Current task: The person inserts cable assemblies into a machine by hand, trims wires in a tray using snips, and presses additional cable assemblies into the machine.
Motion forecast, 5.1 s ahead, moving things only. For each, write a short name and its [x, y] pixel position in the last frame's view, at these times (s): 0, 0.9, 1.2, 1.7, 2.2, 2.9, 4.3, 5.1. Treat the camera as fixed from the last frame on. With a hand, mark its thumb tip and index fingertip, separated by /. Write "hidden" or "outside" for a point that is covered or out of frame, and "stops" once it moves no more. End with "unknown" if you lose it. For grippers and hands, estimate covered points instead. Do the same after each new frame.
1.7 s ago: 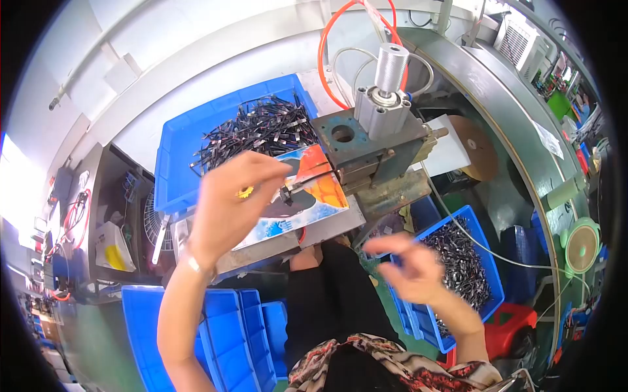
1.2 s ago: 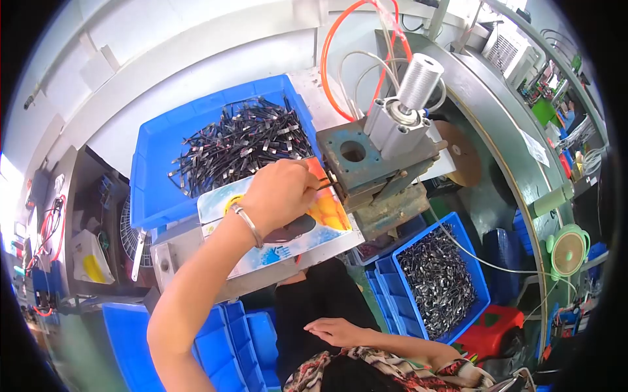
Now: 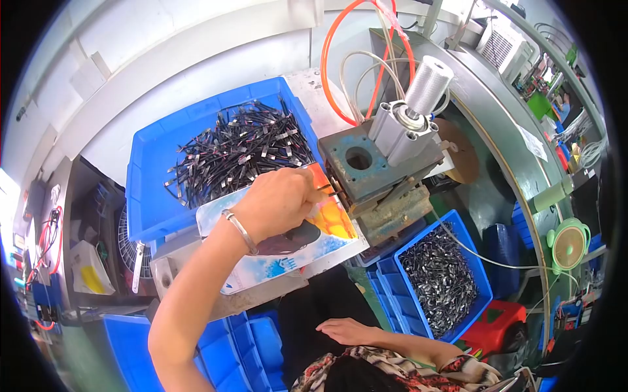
short black cable assembly: [330, 193] [341, 303] [347, 308] [344, 309] [346, 308] [345, 309] hidden hidden
short black cable assembly: hidden hidden hidden [285, 131] [331, 195] [334, 195] hidden hidden
bunch of black cable assemblies: hidden hidden hidden hidden hidden hidden [341, 308] [359, 301]
left hand: [314, 202]/[322, 196] [319, 272]/[309, 267] [272, 135]/[266, 135] [275, 141]/[277, 138] [312, 206]/[318, 197] [312, 213]/[324, 200] [245, 141]/[256, 140] [277, 263]/[271, 259]
right hand: [327, 333]/[319, 329] [345, 293]/[321, 304] [344, 302]/[330, 316] [343, 300]/[327, 319] [340, 305]/[325, 323] [340, 307]/[326, 325] [353, 291]/[339, 310] [354, 293]/[347, 313]

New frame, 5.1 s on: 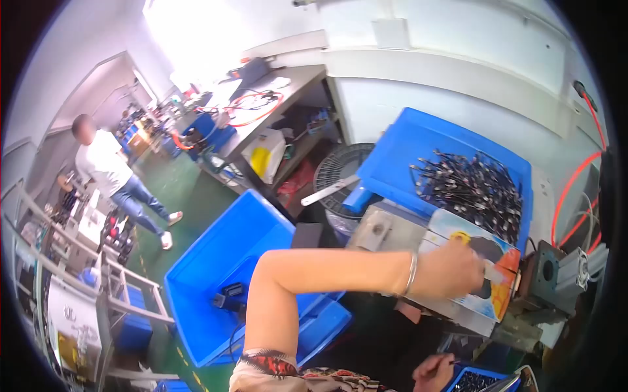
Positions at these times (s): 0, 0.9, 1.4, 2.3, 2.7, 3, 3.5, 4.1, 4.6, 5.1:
short black cable assembly: hidden hidden hidden [423, 356] [504, 278] [516, 278] [514, 284] [516, 284] [481, 324] [436, 361]
bunch of black cable assemblies: [446, 365] hidden hidden [428, 389] [424, 383] [427, 380] [425, 379] [422, 378] [425, 380] [453, 370]
left hand: [463, 290]/[461, 285] [393, 367]/[395, 364] [380, 376]/[384, 372] [405, 355]/[405, 353] [494, 274]/[493, 271] [507, 278]/[507, 272] [505, 277]/[507, 279] [501, 274]/[508, 277] [508, 279]/[508, 275] [451, 344]/[453, 337]
right hand: [451, 356]/[432, 364] [424, 369]/[413, 380] [403, 375]/[403, 385] [424, 375]/[415, 388] [415, 372]/[405, 383] [420, 369]/[410, 379] [416, 369]/[407, 379] [415, 367]/[404, 379] [418, 367]/[409, 379] [457, 363]/[434, 365]

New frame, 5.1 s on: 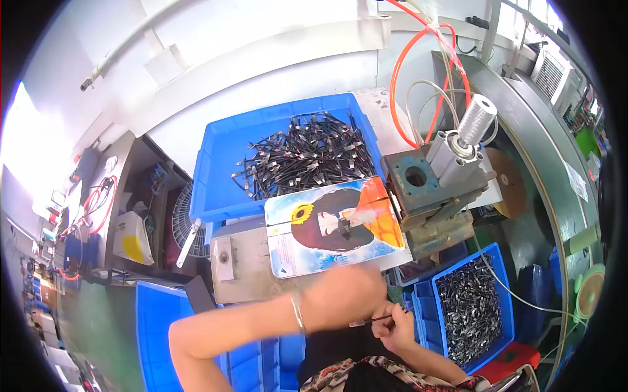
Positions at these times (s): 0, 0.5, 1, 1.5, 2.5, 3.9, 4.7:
short black cable assembly: hidden hidden [387, 200] [380, 230] [385, 212] [385, 207] hidden
bunch of black cable assemblies: [400, 312] [395, 319] [392, 324] [394, 331] [417, 319] [409, 324] [398, 322]
left hand: [368, 300]/[365, 294] [313, 146]/[313, 144] [378, 209]/[373, 202] [359, 236]/[361, 230] [370, 217]/[371, 210] [370, 212]/[371, 207] [251, 184]/[248, 192]
right hand: [398, 305]/[378, 320] [399, 307]/[383, 323] [392, 315]/[379, 328] [409, 313]/[388, 325] [417, 302]/[412, 318] [405, 310]/[402, 325] [415, 296]/[406, 313]

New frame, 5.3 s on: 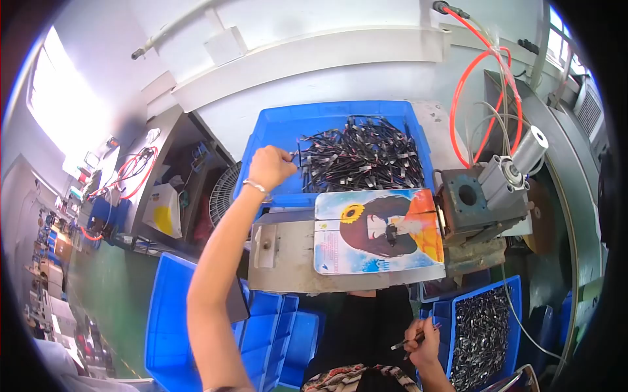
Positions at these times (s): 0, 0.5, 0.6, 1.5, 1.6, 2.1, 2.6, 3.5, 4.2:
short black cable assembly: [295, 154] [421, 230] [428, 221] [437, 218] [439, 217] hidden hidden hidden hidden
left hand: [291, 169]/[286, 162] [399, 238]/[407, 233] [414, 228]/[413, 222] [421, 223]/[429, 216] [420, 222]/[426, 219] [427, 227]/[428, 223] [381, 354]/[378, 349] [344, 388]/[341, 383] [347, 384]/[347, 379]
right hand: [433, 316]/[415, 336] [430, 321]/[415, 322] [435, 326]/[418, 327] [437, 328]/[424, 327] [437, 328]/[423, 328] [434, 327]/[418, 336] [399, 334]/[400, 344] [358, 356]/[357, 370] [355, 351]/[354, 362]

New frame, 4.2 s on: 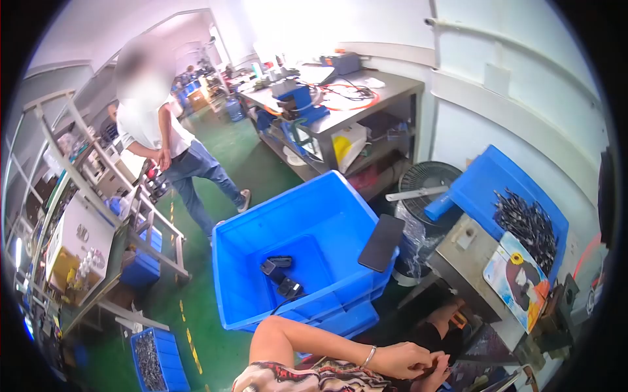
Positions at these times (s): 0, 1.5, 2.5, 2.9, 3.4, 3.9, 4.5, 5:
bunch of black cable assemblies: hidden [450, 364] [458, 369] [457, 371] [456, 370] [456, 372] [488, 365] [470, 366]
left hand: [418, 373]/[423, 369] [520, 248]/[528, 249] [543, 294]/[539, 293] [538, 293]/[539, 293] [536, 290]/[540, 298] [534, 295]/[535, 292] [479, 355]/[488, 350] [510, 209]/[508, 212]
right hand: [444, 352]/[433, 361] [456, 348]/[450, 363] [465, 354]/[454, 369] [464, 356]/[454, 371] [462, 355]/[452, 370] [466, 356]/[454, 372] [491, 353]/[476, 352] [484, 352]/[465, 367]

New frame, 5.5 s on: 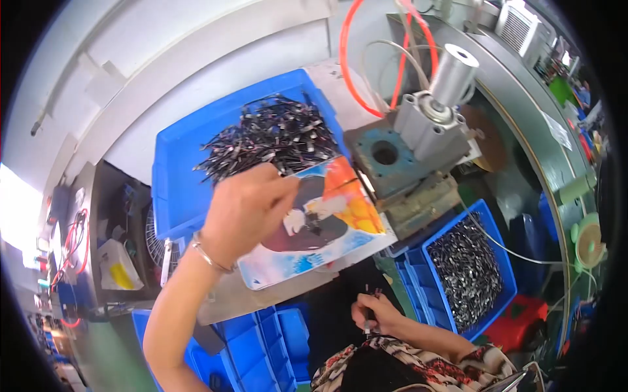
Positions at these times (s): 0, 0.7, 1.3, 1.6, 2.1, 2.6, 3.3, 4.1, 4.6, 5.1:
short black cable assembly: [304, 177] [364, 186] [364, 188] [363, 189] hidden hidden hidden hidden hidden hidden
bunch of black cable assemblies: [370, 313] [378, 318] [379, 318] [375, 318] [383, 309] [373, 300] [369, 300] [454, 292] hidden hidden
left hand: [291, 193]/[294, 186] [350, 194]/[352, 189] [343, 199]/[353, 190] [342, 198]/[354, 189] [352, 272]/[349, 267] [260, 181]/[263, 180] [251, 173]/[253, 169] [231, 165]/[229, 149] unknown
right hand: [360, 296]/[362, 320] [369, 299]/[372, 323] [371, 298]/[375, 324] [367, 296]/[376, 320] [375, 288]/[380, 310] [383, 281]/[383, 305] [371, 286]/[368, 302] [447, 286]/[441, 302] unknown

